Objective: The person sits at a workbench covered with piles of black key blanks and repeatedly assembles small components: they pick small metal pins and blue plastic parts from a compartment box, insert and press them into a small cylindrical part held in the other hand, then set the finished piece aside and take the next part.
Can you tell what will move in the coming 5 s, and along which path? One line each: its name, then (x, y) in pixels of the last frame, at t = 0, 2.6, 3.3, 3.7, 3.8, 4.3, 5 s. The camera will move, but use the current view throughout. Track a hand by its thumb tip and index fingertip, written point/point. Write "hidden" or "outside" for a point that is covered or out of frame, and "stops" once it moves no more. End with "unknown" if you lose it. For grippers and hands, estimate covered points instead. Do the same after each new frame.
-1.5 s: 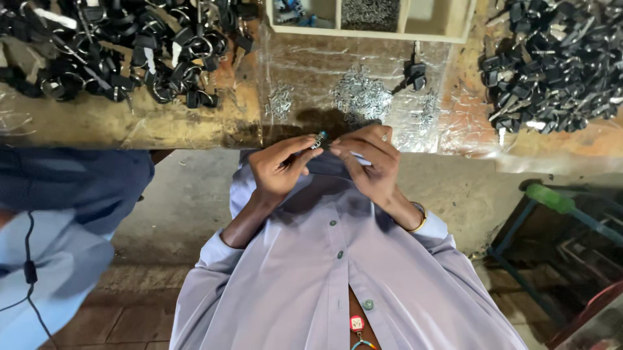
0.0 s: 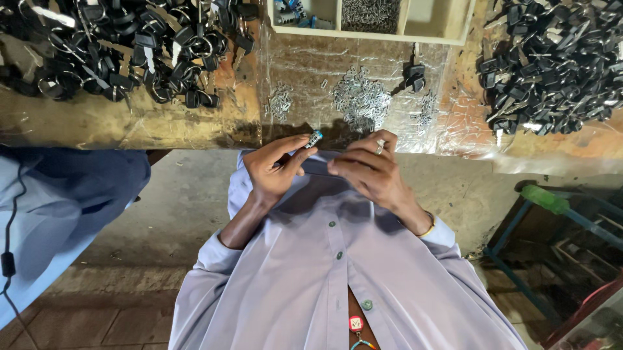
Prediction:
black-headed keys on a ring: hidden hidden (460, 52) (454, 24) hidden hidden hidden
left hand: (308, 150)/(304, 137) (342, 137)/(344, 119) outside outside outside outside outside
right hand: (331, 173)/(331, 166) outside (442, 46)/(462, 36) (422, 15)/(433, 0) outside outside outside

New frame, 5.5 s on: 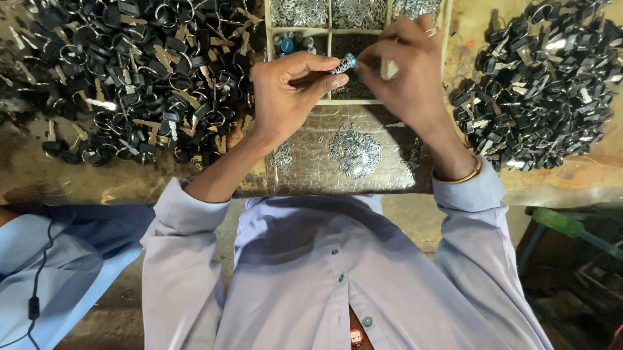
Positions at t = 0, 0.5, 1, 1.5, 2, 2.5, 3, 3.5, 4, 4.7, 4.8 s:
blue-capped lock cylinder: (344, 64) (342, 73) (337, 74) (336, 80) (336, 79) (342, 72) (338, 77) stops
left hand: (340, 78)/(337, 62) (344, 82)/(338, 66) (340, 83)/(332, 69) (341, 87)/(331, 75) (341, 86)/(333, 74) (335, 82)/(333, 67) (335, 84)/(334, 70) (332, 83)/(330, 73) stops
right hand: (363, 67)/(367, 60) (353, 65)/(350, 63) (349, 72)/(345, 63) (347, 79)/(341, 73) (345, 81)/(340, 74) (362, 74)/(362, 66) (348, 76)/(346, 67) (356, 72)/(356, 64) (360, 62)/(361, 58) (349, 74)/(343, 67) (348, 75)/(342, 68)

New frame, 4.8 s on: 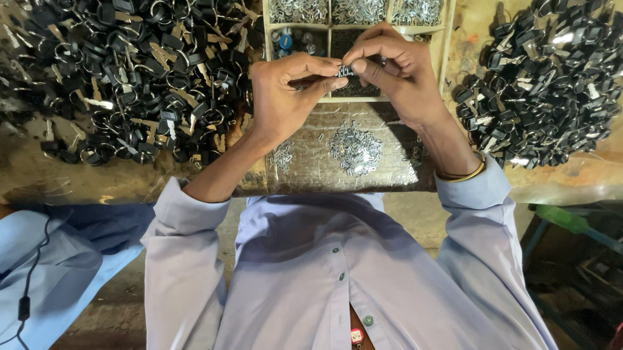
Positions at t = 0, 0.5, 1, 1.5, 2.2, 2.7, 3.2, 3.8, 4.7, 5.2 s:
blue-capped lock cylinder: (345, 71) (348, 67) (348, 70) (346, 70) (323, 148) (313, 195) (311, 187) (311, 187) (289, 190) (313, 189)
left hand: (339, 78)/(335, 67) (339, 78)/(335, 68) (340, 80)/(335, 70) (339, 78)/(334, 68) (319, 155)/(310, 148) (311, 201)/(306, 191) (308, 195)/(302, 185) (303, 198)/(302, 188) (289, 199)/(281, 191) (311, 199)/(305, 189)
right hand: (355, 68)/(349, 61) (358, 70)/(360, 60) (361, 58)/(357, 57) (375, 68)/(357, 53) (401, 157)/(416, 149) (371, 198)/(379, 185) (348, 190)/(349, 186) (316, 196)/(321, 189) (319, 204)/(316, 195) (344, 184)/(350, 182)

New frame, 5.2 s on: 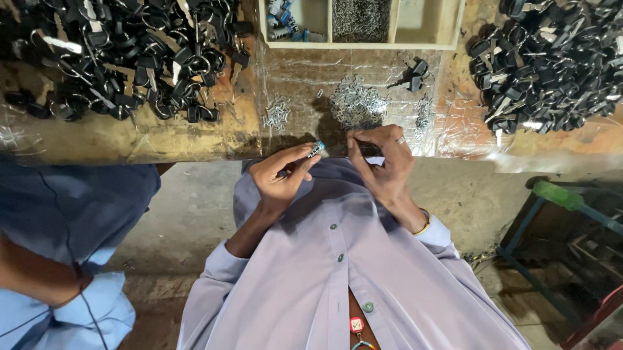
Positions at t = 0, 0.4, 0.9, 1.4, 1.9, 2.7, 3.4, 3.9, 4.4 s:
blue-capped lock cylinder: (315, 149) (316, 148) (335, 156) (328, 151) (327, 148) (329, 144) (327, 142) (325, 141) (305, 142)
left hand: (313, 159)/(307, 148) (313, 158)/(308, 146) (326, 163)/(324, 154) (323, 157)/(320, 146) (324, 155)/(319, 144) (320, 154)/(319, 143) (323, 151)/(318, 138) (320, 152)/(316, 139) (302, 151)/(296, 140)
right hand: (350, 141)/(357, 138) (328, 154)/(328, 145) (386, 133)/(396, 119) (384, 157)/(415, 125) (385, 161)/(392, 147) (334, 153)/(343, 140) (382, 161)/(378, 153) (337, 149)/(337, 140) (319, 126)/(323, 96)

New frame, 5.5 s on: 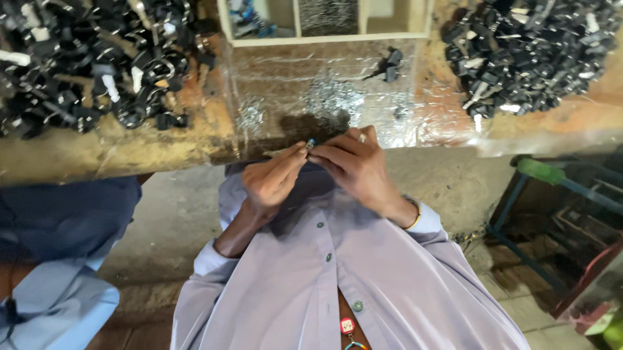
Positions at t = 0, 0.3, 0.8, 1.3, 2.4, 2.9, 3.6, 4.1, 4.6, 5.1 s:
black-headed keys on a ring: (389, 64) (389, 64) (389, 64) (389, 64) (349, 147) hidden hidden hidden hidden hidden
black-headed keys on a ring: hidden hidden hidden hidden hidden hidden hidden (452, 72) (410, 51) (395, 70)
left hand: (302, 158)/(301, 148) (307, 158)/(301, 147) (305, 156)/(298, 143) (301, 156)/(299, 146) (304, 155)/(306, 145) (331, 172)/(322, 157) (315, 159)/(311, 148) (274, 12)/outside outside (310, 7)/outside
right hand: (317, 161)/(316, 151) (375, 129)/(393, 108) (335, 158)/(336, 153) (312, 158)/(318, 142) (342, 152)/(343, 142) (426, 131)/(417, 117) (483, 33)/(493, 12) (478, 60)/(473, 43) (403, 76)/(395, 60) (372, 24)/(373, 7)

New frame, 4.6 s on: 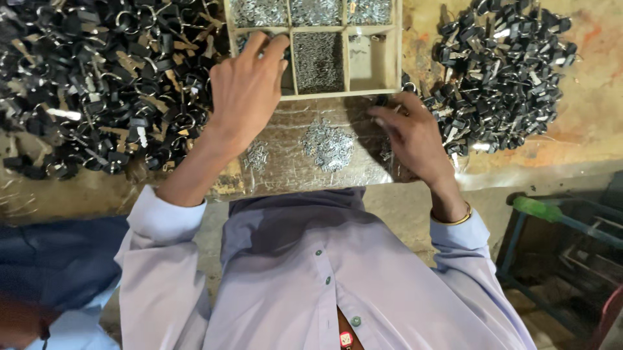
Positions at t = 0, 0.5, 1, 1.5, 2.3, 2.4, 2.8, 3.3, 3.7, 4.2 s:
blue-capped lock cylinder: hidden (307, 71) (311, 56) (304, 53) (306, 50) (306, 50) (306, 52) (302, 58) stops
black-headed keys on a ring: (387, 103) (378, 118) (378, 118) (378, 118) (378, 118) (378, 118) hidden hidden hidden hidden
left hand: (279, 63)/(279, 47) (306, 75)/(305, 60) (307, 67)/(304, 46) (305, 65)/(301, 42) (302, 63)/(299, 45) (303, 63)/(299, 46) (304, 66)/(300, 47) (303, 67)/(297, 51) stops
right hand: (381, 122)/(374, 110) (353, 84)/(353, 73) (335, 59)/(332, 50) (322, 50)/(315, 44) (328, 54)/(333, 48) (328, 51)/(333, 47) (319, 46)/(320, 41) (310, 52)/(305, 45) (309, 56)/(308, 47) (315, 58)/(312, 50)

